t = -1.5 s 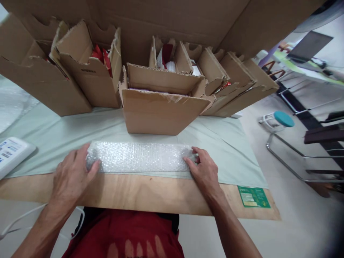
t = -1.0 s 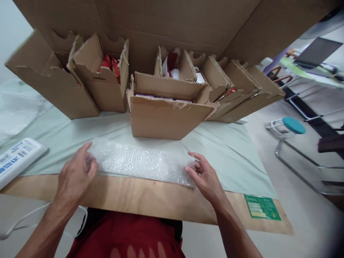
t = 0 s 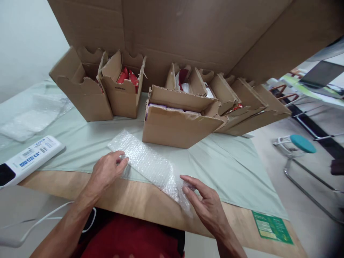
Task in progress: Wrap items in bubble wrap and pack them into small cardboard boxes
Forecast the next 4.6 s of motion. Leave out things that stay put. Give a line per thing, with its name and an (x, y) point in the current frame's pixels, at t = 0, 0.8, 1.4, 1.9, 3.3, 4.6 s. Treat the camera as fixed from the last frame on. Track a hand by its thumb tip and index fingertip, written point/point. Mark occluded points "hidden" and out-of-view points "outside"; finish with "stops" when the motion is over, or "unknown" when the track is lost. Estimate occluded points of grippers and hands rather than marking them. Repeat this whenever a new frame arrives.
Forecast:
long bubble wrap sheet: (150, 169) (150, 181) (135, 175) (131, 171) (126, 158) (126, 161)
left hand: (127, 158)/(126, 157) (129, 157)/(127, 149) (124, 143)/(123, 132) (128, 182)/(136, 177) (124, 183)/(127, 176) (121, 173)/(121, 164)
right hand: (186, 186)/(179, 178) (188, 210)/(183, 209) (154, 223)/(146, 223) (142, 226)/(137, 221) (138, 177)/(130, 175) (134, 172)/(127, 170)

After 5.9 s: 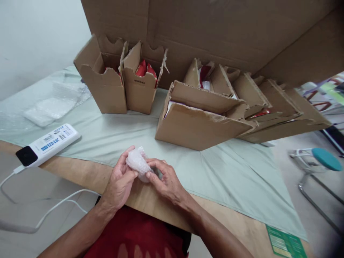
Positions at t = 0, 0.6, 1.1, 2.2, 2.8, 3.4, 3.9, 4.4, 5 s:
long bubble wrap sheet: (139, 164) (138, 165) (158, 180) (217, 168) (195, 169) (177, 176) (160, 180) (152, 175) (151, 171)
left hand: (139, 167)/(133, 148) (145, 174)/(145, 157) (157, 194)/(163, 182) (182, 122)/(199, 111) (196, 176)/(188, 173) (176, 192)/(179, 190) (166, 193)/(170, 186) (152, 177)/(155, 175) (150, 170)/(152, 171)
right hand: (147, 173)/(142, 169) (148, 174)/(144, 173) (158, 180)/(156, 172) (228, 168)/(218, 163) (200, 173)/(199, 145) (179, 178)/(178, 167) (164, 171)/(164, 172) (155, 168)/(156, 166) (156, 162)/(158, 163)

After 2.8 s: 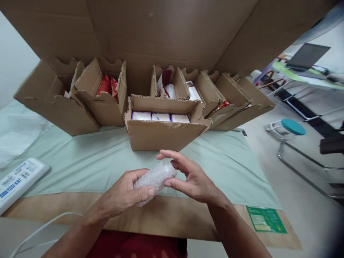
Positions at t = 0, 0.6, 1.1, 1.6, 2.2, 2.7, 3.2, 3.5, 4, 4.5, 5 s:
long bubble wrap sheet: (156, 178) (146, 187) (131, 195) (125, 192) (123, 189) (107, 152) (112, 141) (114, 138) (113, 139) (115, 139) (107, 147)
left hand: (157, 186)/(158, 180) (148, 204)/(152, 200) (137, 208)/(143, 198) (123, 194)/(129, 190) (121, 187)/(125, 186) (99, 163)/(98, 146) (109, 166)/(108, 151) (106, 167)/(108, 148) (107, 165)/(108, 147) (106, 167)/(110, 149) (99, 168)/(97, 155)
right hand: (164, 180)/(159, 153) (150, 187)/(148, 177) (132, 186)/(134, 186) (124, 184)/(127, 181) (124, 178)/(128, 178) (111, 147)/(113, 147) (38, 154)/(35, 154) (22, 141)/(22, 142) (16, 142)/(19, 142) (12, 137)/(22, 142) (39, 112)/(39, 120)

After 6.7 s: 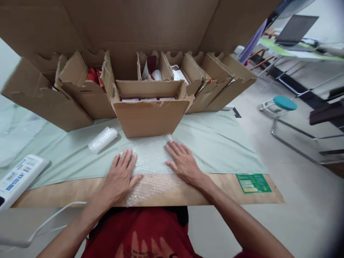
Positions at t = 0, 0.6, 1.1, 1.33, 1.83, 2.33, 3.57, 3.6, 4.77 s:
short bubble wrap sheet: (150, 166) (150, 168) (155, 157) (153, 157) (156, 160) (152, 93) (151, 98) (151, 98) (149, 120)
small cardboard box of white and purple packs: (152, 111) (152, 111) (152, 111) (152, 111) (152, 111) (152, 111) (152, 111) (152, 111) (155, 132)
left hand: (140, 172)/(137, 155) (138, 194)/(146, 178) (131, 161)/(130, 165) (127, 159)/(122, 150) (126, 156)/(122, 140) (115, 93)/(122, 98) (134, 87)/(127, 95) (137, 88)/(127, 97) (123, 140)/(103, 118)
right hand: (167, 160)/(165, 147) (182, 173)/(176, 175) (177, 159)/(176, 147) (173, 152)/(176, 143) (185, 153)/(184, 150) (178, 87)/(185, 89) (174, 86)/(176, 88) (172, 86)/(174, 91) (183, 131)/(191, 109)

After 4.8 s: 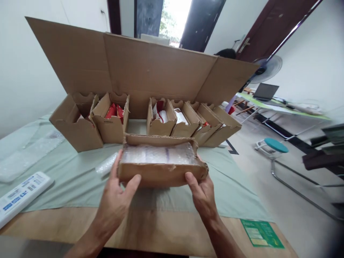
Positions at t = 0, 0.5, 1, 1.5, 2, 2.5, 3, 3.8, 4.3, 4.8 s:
long bubble wrap sheet: (107, 166) (107, 166) (107, 166) (107, 166) (107, 166) (107, 166) (107, 166) (107, 166) (107, 166) (113, 159)
short bubble wrap sheet: (159, 154) (173, 153) (136, 151) (132, 148) (128, 145) (131, 145) (132, 136) (137, 108) stops
small cardboard box of white and purple packs: (160, 163) (173, 168) (132, 161) (129, 158) (126, 152) (131, 151) (130, 145) (138, 122) (135, 116) (135, 116)
left hand: (135, 168)/(120, 147) (145, 180)/(122, 146) unknown
right hand: (185, 166)/(190, 147) (200, 163)/(204, 143) (153, 126)/(148, 126) (139, 121)/(138, 121) (136, 115)/(134, 116) (133, 115)/(132, 117) (138, 109)/(136, 112) (171, 113)/(160, 113) (134, 131)/(131, 126) (112, 121)/(111, 124)

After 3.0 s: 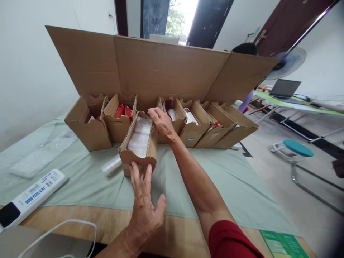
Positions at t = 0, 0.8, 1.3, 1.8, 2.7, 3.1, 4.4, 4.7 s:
long bubble wrap sheet: (112, 166) (112, 166) (112, 166) (108, 159) (108, 182) (116, 175) (102, 180) (121, 183)
short bubble wrap sheet: (140, 137) (146, 109) stops
small cardboard box of white and purple packs: (139, 145) (147, 123) (145, 116) stops
small cardboard box of red packets: (120, 118) (120, 118) (120, 118) (118, 120) (129, 143) (164, 141) stops
left hand: (157, 194)/(151, 167) (162, 150)/(155, 130) (138, 162)/(139, 150) (120, 157)/(121, 146) (110, 179)/(110, 177) (126, 173)/(123, 158) (129, 216)/(136, 212) (122, 193)/(122, 184)
right hand: (148, 110)/(145, 113) (182, 114)/(170, 113) (144, 132)/(140, 126) (121, 122)/(120, 125) (155, 149)/(151, 149) (206, 148)/(205, 134) (112, 184)/(110, 169) (134, 187)/(136, 178)

